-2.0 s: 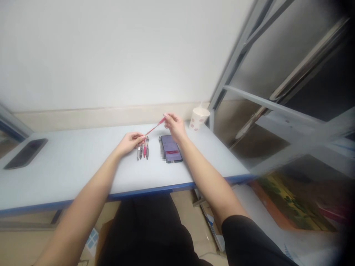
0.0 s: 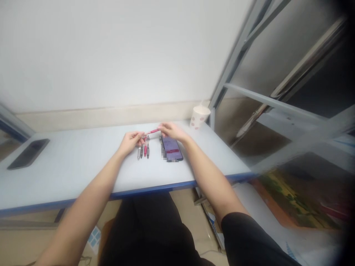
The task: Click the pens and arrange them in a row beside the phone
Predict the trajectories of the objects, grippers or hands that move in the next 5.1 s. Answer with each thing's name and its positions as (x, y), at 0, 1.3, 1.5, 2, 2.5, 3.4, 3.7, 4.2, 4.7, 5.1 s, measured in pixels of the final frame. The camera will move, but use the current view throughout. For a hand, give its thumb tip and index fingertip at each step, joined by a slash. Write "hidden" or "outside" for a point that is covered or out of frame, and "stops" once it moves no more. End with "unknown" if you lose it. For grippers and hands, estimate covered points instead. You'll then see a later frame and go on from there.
red and clear click pen: (150, 133) (154, 142) (151, 145) (156, 143) stops
black click pen: (148, 148) (148, 148) (148, 148) (148, 148) (148, 148) (150, 147) (151, 146) (150, 146) (148, 139) (139, 130)
left hand: (147, 133)/(146, 139) (149, 139)/(152, 138) (150, 139)/(154, 138) (150, 140)/(148, 141) (151, 145)/(146, 143) (151, 145)/(146, 147) (150, 145)/(146, 148) (149, 144)/(146, 148) (147, 138)/(144, 143) (139, 132)/(137, 132)
right hand: (156, 127)/(160, 133) (147, 133)/(148, 134) (148, 133)/(148, 131) (153, 129)/(156, 128) (155, 128)/(158, 126) (154, 131)/(155, 130) (152, 132)/(154, 131) (154, 129)/(156, 129) (154, 128)/(156, 127) (154, 130)/(155, 130)

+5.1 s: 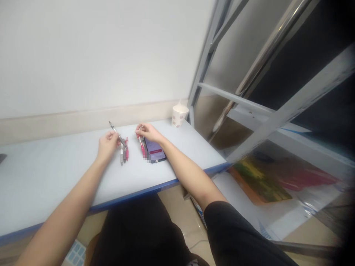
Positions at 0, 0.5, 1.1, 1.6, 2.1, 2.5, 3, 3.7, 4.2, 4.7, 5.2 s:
black click pen: (117, 133) (116, 134) (119, 132) (131, 140) (132, 141) (133, 142) (129, 137) (130, 133) stops
left hand: (119, 135)/(118, 136) (117, 134)/(103, 123) (117, 130)/(109, 131) (124, 139)/(124, 146) (127, 140)/(123, 151) (129, 140)/(128, 146) (128, 139)/(128, 144) (131, 139)/(132, 140) stops
right hand: (135, 132)/(137, 132) (139, 139)/(138, 134) (125, 134)/(135, 140) (125, 135)/(138, 142) (131, 140)/(138, 142) (133, 140)/(136, 140) (132, 135)/(136, 136) (135, 131)/(134, 128) (137, 125)/(141, 128) (141, 122)/(143, 127) (137, 125)/(140, 129)

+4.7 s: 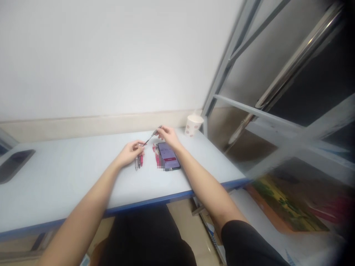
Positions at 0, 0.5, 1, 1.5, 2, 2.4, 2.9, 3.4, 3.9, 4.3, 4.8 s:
black click pen: (151, 137) (150, 137) (146, 144) (146, 146) (146, 146) (144, 145) stops
left hand: (147, 148)/(146, 146) (147, 146)/(146, 145) (148, 147)/(148, 147) (145, 145)/(144, 153) (146, 148)/(146, 152) (145, 147)/(145, 148) (144, 146)/(144, 146) (143, 146)/(145, 146) (143, 147)/(143, 150) (142, 147)/(143, 146) (140, 148)/(139, 149)
right hand: (157, 129)/(158, 134) (154, 132)/(155, 136) (151, 145)/(149, 143) (148, 141)/(160, 149) (146, 140)/(157, 149) (147, 142)/(151, 146) (147, 141)/(151, 146) (146, 138)/(153, 148) (146, 142)/(157, 152) (149, 138)/(157, 148) (149, 140)/(159, 150)

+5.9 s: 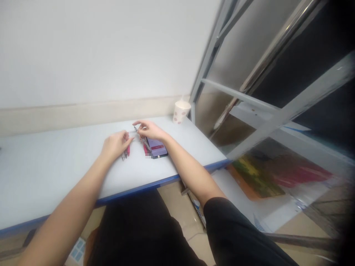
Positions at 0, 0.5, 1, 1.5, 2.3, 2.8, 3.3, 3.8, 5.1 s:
black click pen: (141, 138) (143, 139) (141, 139) (139, 140) (139, 139) (139, 144) (142, 145) stops
red and clear click pen: (128, 149) (128, 144) (129, 140) (125, 135) (125, 139) (117, 136) (120, 138) (122, 137) (134, 131)
left hand: (132, 138)/(128, 140) (133, 142)/(128, 144) (130, 138)/(127, 142) (126, 131)/(124, 136) (126, 129)/(122, 123) (119, 127)/(114, 120) (120, 129)/(116, 122) (121, 129)/(117, 123) (125, 131)/(128, 137)
right hand: (139, 134)/(133, 127) (139, 129)/(138, 123) (138, 130)/(139, 124) (135, 131)/(134, 125) (134, 130)/(135, 125) (134, 133)/(135, 128) (136, 137)/(137, 133) (138, 137)/(138, 136) (135, 134)/(140, 135)

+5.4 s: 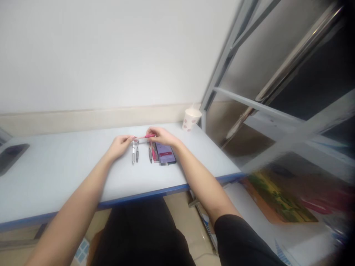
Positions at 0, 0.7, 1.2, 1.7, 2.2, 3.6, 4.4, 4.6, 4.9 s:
left hand: (137, 137)/(137, 141) (135, 136)/(135, 140) (137, 135)/(131, 147) (135, 142)/(125, 148) (141, 136)/(140, 141) (142, 138)/(142, 141) (137, 136)/(132, 137) stops
right hand: (145, 139)/(147, 139) (146, 132)/(149, 134) (149, 128)/(149, 127) (143, 125)/(140, 119) (147, 122)/(147, 120) (150, 125)/(151, 123) (151, 133)/(153, 132) (149, 134)/(150, 131) (146, 130)/(152, 139)

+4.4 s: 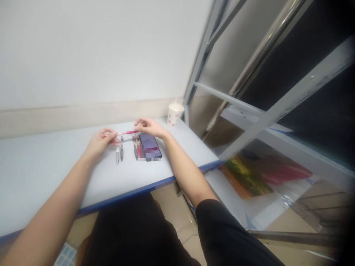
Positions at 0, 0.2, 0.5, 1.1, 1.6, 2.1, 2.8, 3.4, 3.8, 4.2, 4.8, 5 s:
red and clear click pen: (124, 133) (121, 132) (123, 133) (120, 132) (119, 133) (120, 134) (126, 137) (130, 138) (132, 136) (140, 130) (131, 136) (131, 139)
black click pen: (121, 149) (121, 149) (121, 149) (121, 149) (121, 149) (121, 149) (121, 149) (121, 149) (123, 148) (118, 142) (116, 140) (117, 143)
left hand: (120, 133)/(114, 134) (119, 132)/(114, 133) (119, 131)/(114, 133) (118, 130)/(113, 133) (116, 130)/(112, 131) (117, 130)/(112, 128) (124, 133)/(119, 134) (123, 139)/(120, 142) (127, 145)/(121, 147) (119, 140)/(118, 144) (120, 136)/(112, 128) (122, 138)/(115, 128)
right hand: (134, 129)/(137, 128) (132, 130)/(133, 127) (129, 126)/(136, 135) (127, 130)/(133, 137) (126, 137)/(130, 135) (125, 138)/(131, 139) (120, 139)/(121, 138) (125, 134)/(124, 125) (128, 129)/(128, 122) (136, 121)/(138, 115) (127, 130)/(128, 124) (127, 130)/(128, 124)

